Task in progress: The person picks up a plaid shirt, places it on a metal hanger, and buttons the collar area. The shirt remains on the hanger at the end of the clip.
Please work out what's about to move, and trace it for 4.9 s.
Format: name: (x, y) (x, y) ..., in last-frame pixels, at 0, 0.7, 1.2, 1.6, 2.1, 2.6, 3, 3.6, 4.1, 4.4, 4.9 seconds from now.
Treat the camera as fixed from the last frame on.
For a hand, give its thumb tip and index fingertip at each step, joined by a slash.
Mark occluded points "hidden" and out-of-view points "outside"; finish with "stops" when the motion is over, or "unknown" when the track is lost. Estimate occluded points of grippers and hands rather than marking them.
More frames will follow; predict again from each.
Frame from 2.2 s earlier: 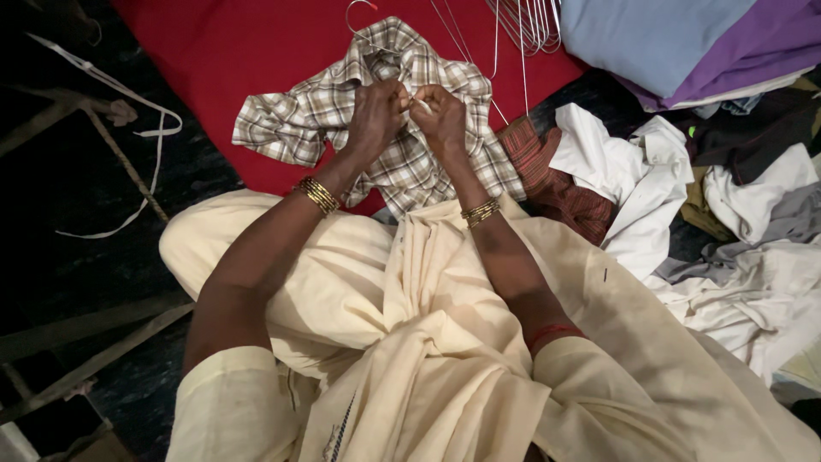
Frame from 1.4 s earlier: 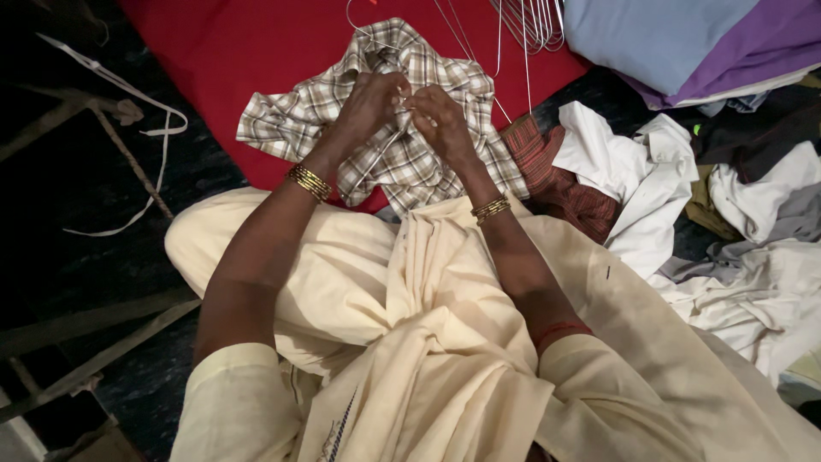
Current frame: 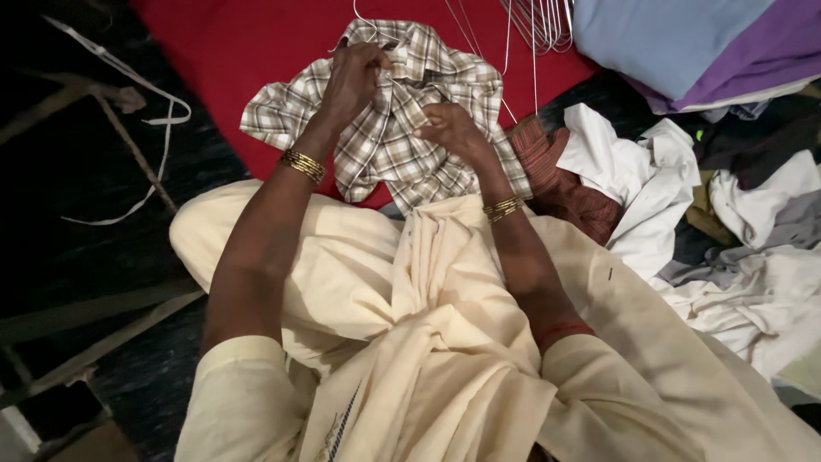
brown and white plaid shirt: (391, 115) (393, 116) (391, 107) (393, 105) (402, 98) (398, 90) (398, 87) (399, 83) (413, 135) stops
left hand: (369, 66)/(385, 70) (369, 77)/(376, 73) (380, 141)/(377, 138) (389, 139)/(386, 137) (398, 128)/(402, 122) (415, 117)/(417, 116) (423, 114)/(419, 116) (424, 112)/(416, 118) (414, 115)/(412, 107) (408, 112)/(406, 110) (407, 113)/(403, 108)
right hand: (413, 133)/(432, 132) (442, 111)/(451, 120) (438, 115)/(436, 119) (430, 120)/(431, 119) (432, 114)/(433, 115) (429, 113)/(428, 109) (433, 111)/(431, 107) (432, 112)/(431, 111) (429, 105)/(428, 103) (420, 114)/(419, 109) (418, 115)/(416, 117)

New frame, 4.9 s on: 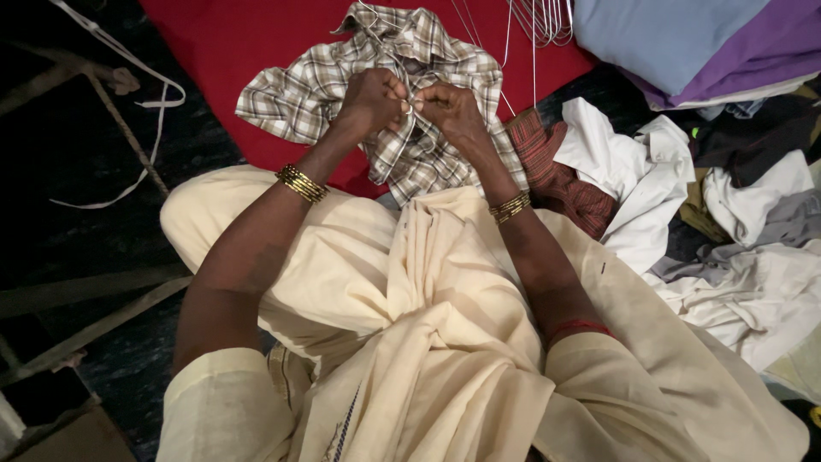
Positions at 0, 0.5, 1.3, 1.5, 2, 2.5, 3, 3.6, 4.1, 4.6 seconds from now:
left hand: (404, 105)/(400, 99) (404, 105)/(400, 101) (397, 116)/(397, 74) (397, 105)/(422, 73) (407, 102)/(403, 93) (409, 92)/(400, 94) (401, 96)/(401, 94) (407, 91)/(416, 82) stops
right hand: (416, 107)/(414, 108) (416, 110)/(416, 111) (410, 116)/(414, 104) (415, 114)/(418, 103) (417, 104)/(419, 97) (421, 102)/(422, 95) stops

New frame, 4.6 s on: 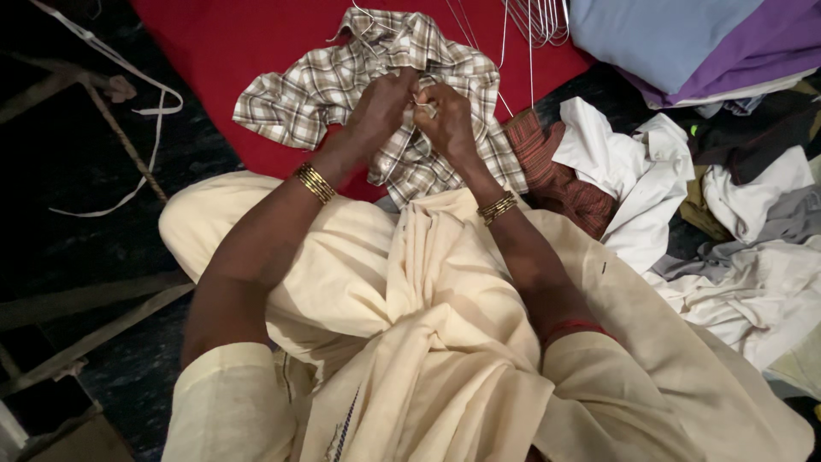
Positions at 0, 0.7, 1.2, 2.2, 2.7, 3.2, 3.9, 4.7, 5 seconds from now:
brown and white plaid shirt: (404, 132) (397, 125) (395, 108) (389, 101) (388, 102) (393, 106) (387, 102) (391, 92) (390, 86)
metal wire hanger: (371, 21) (370, 21) (365, 15) hidden hidden hidden (360, 12) outside outside
left hand: (403, 102)/(410, 89) (391, 93)/(403, 94) (386, 69)/(395, 79) (374, 48)/(384, 59) (370, 52)/(385, 62) (365, 93)/(381, 78) (383, 57)/(359, 77) (378, 8)/(359, 26) (370, 0)/(362, 19)
right hand: (419, 113)/(423, 103) (409, 111)/(410, 100) (422, 137)/(436, 130) (478, 100)/(471, 91) (471, 94)/(470, 88) (456, 134)/(447, 121) (460, 150)/(418, 163) (427, 166)/(428, 162) (436, 152)/(433, 144)

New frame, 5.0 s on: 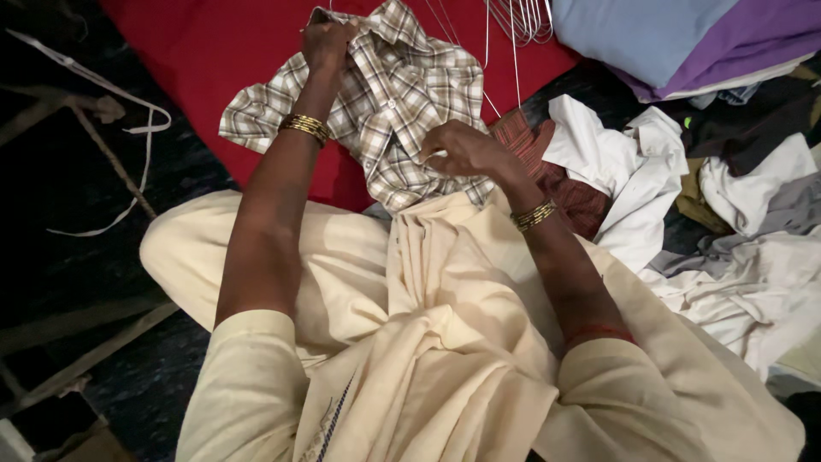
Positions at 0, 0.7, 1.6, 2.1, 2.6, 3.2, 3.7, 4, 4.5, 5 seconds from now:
left hand: (355, 21)/(348, 39) (355, 21)/(347, 30) (350, 101)/(335, 99) (387, 170)/(384, 168) (407, 154)/(410, 153) (412, 144)/(409, 144) (413, 143)/(410, 143) (410, 149)/(411, 140) (407, 144)/(407, 140) (406, 143)/(404, 141)
right hand: (427, 165)/(424, 157) (387, 156)/(369, 140) (411, 170)/(408, 146) (421, 157)/(420, 156) (433, 140)/(428, 136) (427, 136)/(422, 132) (429, 125)/(424, 120) (432, 118)/(434, 117) (417, 139)/(416, 133) (415, 143)/(414, 138)

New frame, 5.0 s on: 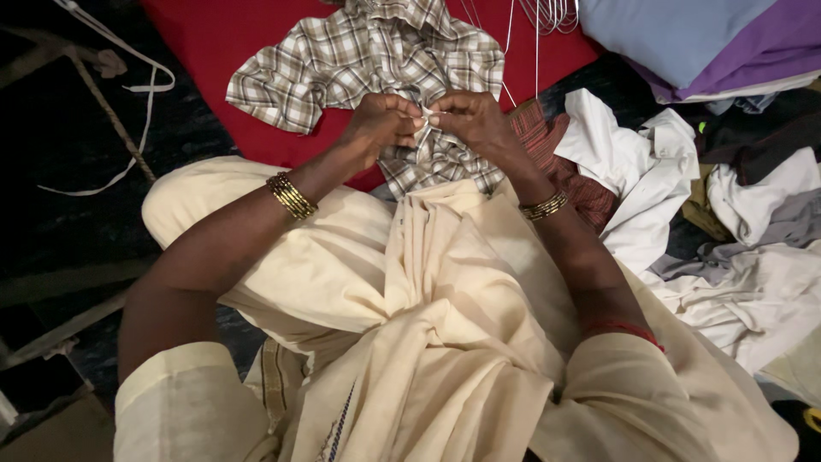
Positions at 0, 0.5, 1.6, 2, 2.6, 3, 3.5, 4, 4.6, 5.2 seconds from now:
brown and white plaid shirt: (389, 81) (388, 80) (393, 65) (394, 65) (391, 66) (386, 63) (387, 64) (391, 66) (386, 63) (413, 93)
left hand: (421, 121)/(419, 119) (418, 121)/(416, 118) (425, 103)/(425, 97) (428, 103)/(424, 99) (428, 101)/(422, 94) (432, 100)/(432, 84) (415, 99)/(431, 79) (425, 98)/(430, 97) (422, 94)/(428, 89) (404, 42)/(410, 49)
right hand: (431, 122)/(430, 117) (425, 132)/(428, 116) (441, 111)/(443, 102) (442, 107)/(445, 101) (444, 102)/(443, 97) (449, 99)/(449, 93) (446, 104)/(444, 100) (445, 102)/(443, 96) (442, 100)/(443, 95) (469, 116)/(477, 110)

